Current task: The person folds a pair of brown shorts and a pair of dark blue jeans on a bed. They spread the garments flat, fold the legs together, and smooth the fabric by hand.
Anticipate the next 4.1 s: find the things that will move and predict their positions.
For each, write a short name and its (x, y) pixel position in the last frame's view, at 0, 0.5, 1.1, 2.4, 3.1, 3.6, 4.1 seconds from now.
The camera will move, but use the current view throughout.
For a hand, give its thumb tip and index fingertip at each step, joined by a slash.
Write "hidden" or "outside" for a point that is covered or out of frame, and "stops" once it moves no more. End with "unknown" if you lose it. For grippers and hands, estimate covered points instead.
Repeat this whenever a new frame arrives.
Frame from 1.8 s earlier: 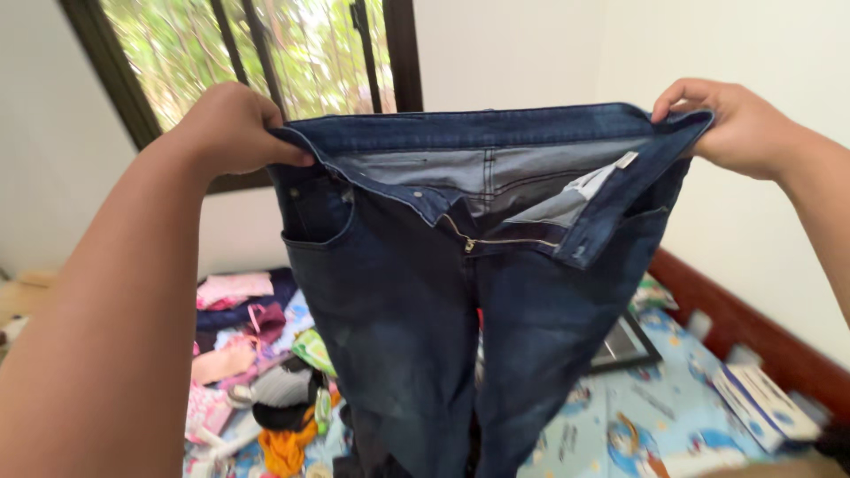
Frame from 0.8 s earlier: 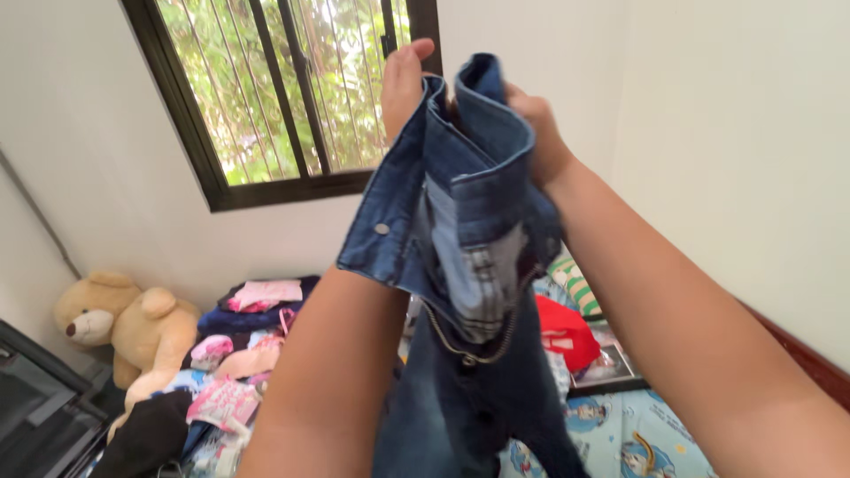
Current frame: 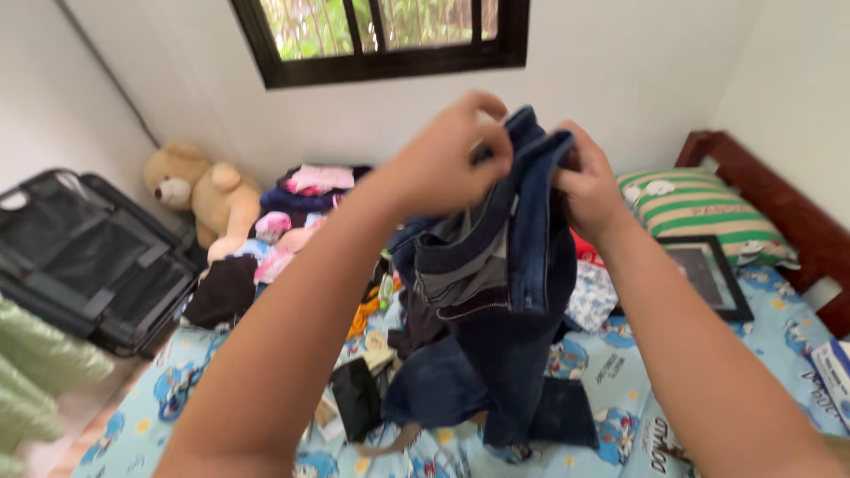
dark blue jeans: (498, 299) (518, 347) (496, 351) (528, 338) (528, 346) (541, 354) (496, 299)
left hand: (503, 167)/(503, 161) (476, 360)/(479, 356) (582, 410)/(559, 381) (497, 350)/(471, 327) (465, 290)/(437, 281) (615, 284)/(564, 208) (594, 166)/(516, 146)
right hand: (542, 171)/(545, 150) (541, 279)/(537, 264) (545, 322)/(550, 306) (579, 275)/(603, 273) (587, 292)/(606, 291) (577, 267)/(590, 263) (551, 266)/(566, 244)

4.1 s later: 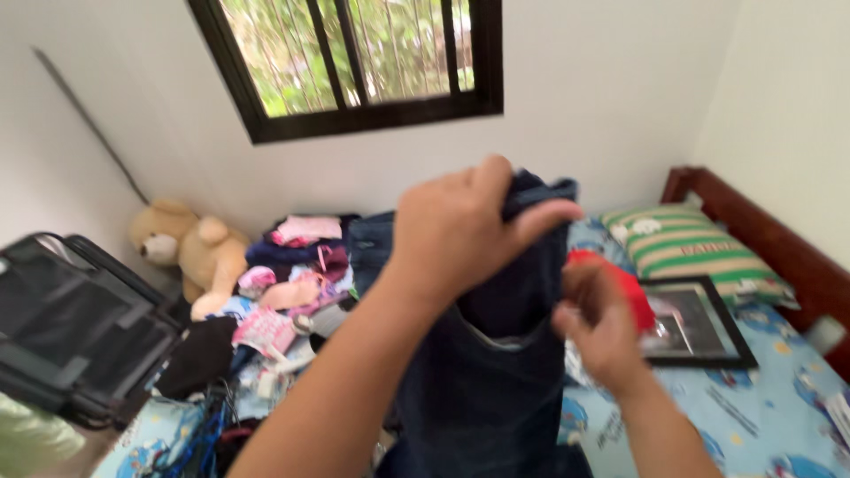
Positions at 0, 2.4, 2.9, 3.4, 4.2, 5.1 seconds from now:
dark blue jeans: (485, 352) (327, 285) (322, 280) (343, 270) (402, 434) (391, 448)
right hand: (548, 305)/(563, 282) (449, 336)/(442, 330) (441, 405)/(438, 393) (499, 367)/(505, 367) (552, 407)/(563, 409) (558, 425)/(572, 417)

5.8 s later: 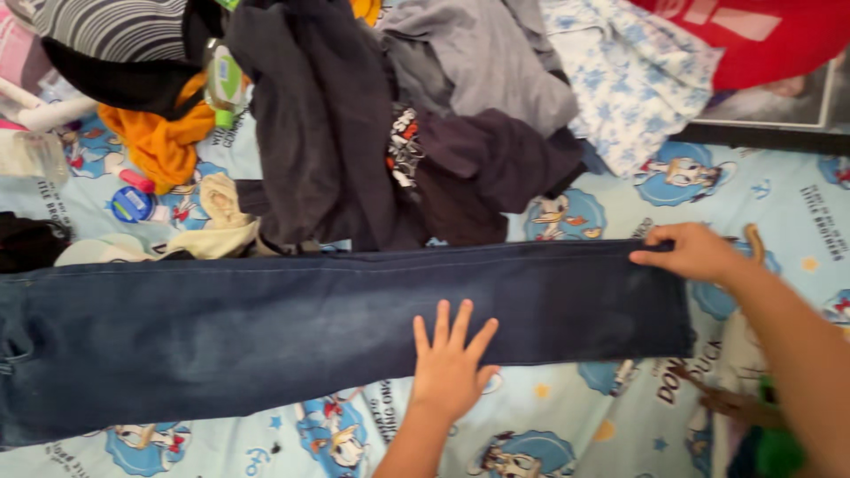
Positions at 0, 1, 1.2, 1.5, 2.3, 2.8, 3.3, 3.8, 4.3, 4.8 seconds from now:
dark blue jeans: (339, 332) (332, 338) (256, 364) (236, 357) (184, 332) (184, 329) (178, 345) (466, 403) (484, 402) (469, 414)
left hand: (496, 370)/(492, 321) (584, 386)/(539, 305) (521, 353)/(478, 309) (381, 328)/(395, 340) (23, 363)/(51, 355) (35, 349)/(27, 351) outside (309, 381)/(287, 373) (349, 379)/(316, 371) (367, 384)/(352, 357)
right hand: (637, 257)/(650, 248) (621, 302)/(621, 272) (472, 346)/(489, 306) (391, 463)/(387, 462) (262, 342)/(276, 307) (266, 346)/(282, 310) (296, 360)/(316, 323) (596, 420)/(627, 410) (561, 462)/(581, 430) (580, 359)/(583, 336)

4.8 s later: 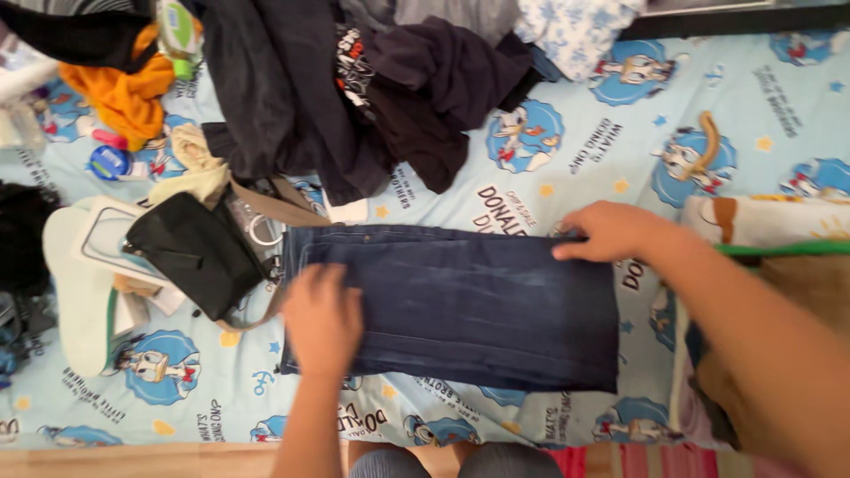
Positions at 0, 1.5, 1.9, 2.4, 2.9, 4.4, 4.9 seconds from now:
dark blue jeans: (454, 308) (447, 288) (442, 291) (456, 294) (471, 325) (505, 246) (495, 270)
left hand: (354, 293)/(337, 268) (375, 277)/(361, 248) (448, 284)/(434, 242) (473, 353)/(453, 302) (496, 424)/(531, 371) (402, 379)/(413, 364) (414, 411)/(422, 389)
right hand: (557, 247)/(560, 228) (558, 262)/(579, 235) (493, 308)/(518, 261) (590, 314)/(621, 299) (606, 372)/(570, 346) (577, 378)/(546, 355) (438, 350)/(435, 308)

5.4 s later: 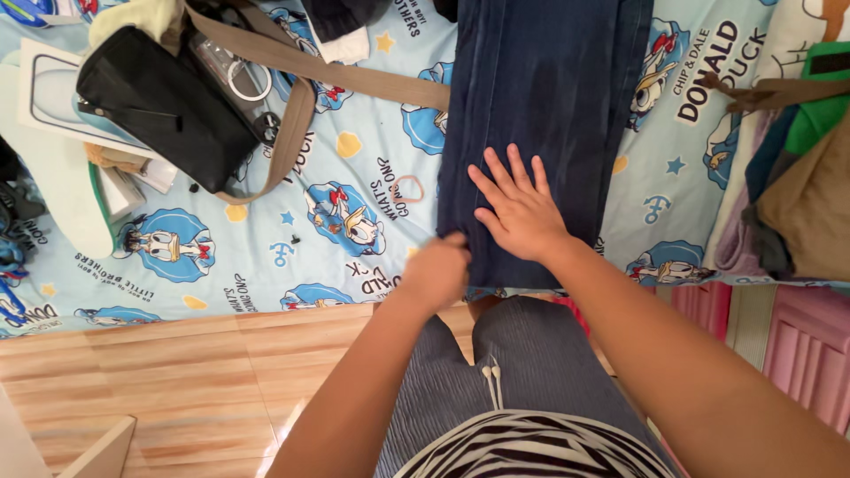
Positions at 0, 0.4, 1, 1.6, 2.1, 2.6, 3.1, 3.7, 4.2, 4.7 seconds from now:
dark blue jeans: (538, 126) (540, 128) (545, 121) (531, 111) (537, 185) (504, 182) (512, 80) (510, 82) (510, 80) (513, 69)
left hand: (465, 270)/(462, 263) (458, 275)/(462, 278) (465, 261)/(452, 260) (461, 265)/(486, 250) (438, 365)/(494, 329) (442, 332)/(480, 315) outside/(465, 1) (445, 73)/(421, 63) (434, 109)/(410, 90) (499, 106)/(503, 57)
right hand: (479, 213)/(473, 169) (480, 220)/(475, 173) (500, 232)/(492, 189) (599, 237)/(538, 211) (637, 326)/(557, 277) (469, 253)/(428, 212) (512, 106)/(508, 77) (564, 110)/(583, 99) (557, 141)/(583, 115) (507, 89)/(517, 52)

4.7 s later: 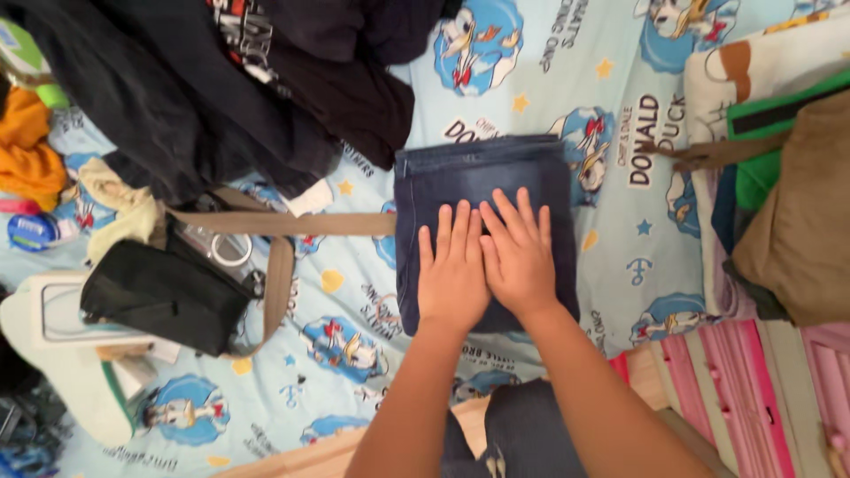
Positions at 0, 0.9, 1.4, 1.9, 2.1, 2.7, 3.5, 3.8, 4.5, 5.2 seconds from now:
dark blue jeans: (485, 234) (481, 236) (482, 252) (723, 202) outside outside (836, 178) (838, 137) stops
charcoal black garment: (166, 100) (166, 100) (166, 100) (166, 100) (166, 100) (166, 100) (166, 100) (166, 100) (133, 42) (140, 141)
left hand: (483, 251)/(473, 210) (431, 226)/(381, 210) (449, 286)/(449, 275) (771, 300)/(723, 259) outside outside outside (496, 170)/(441, 106) (153, 135)/(139, 143) (245, 427)/(92, 277)
right hand: (486, 238)/(485, 204) (559, 198)/(595, 177) (555, 241)/(547, 243) outside outside outside outside (774, 149)/outside (221, 224)/(176, 147) (281, 209)/(279, 151)

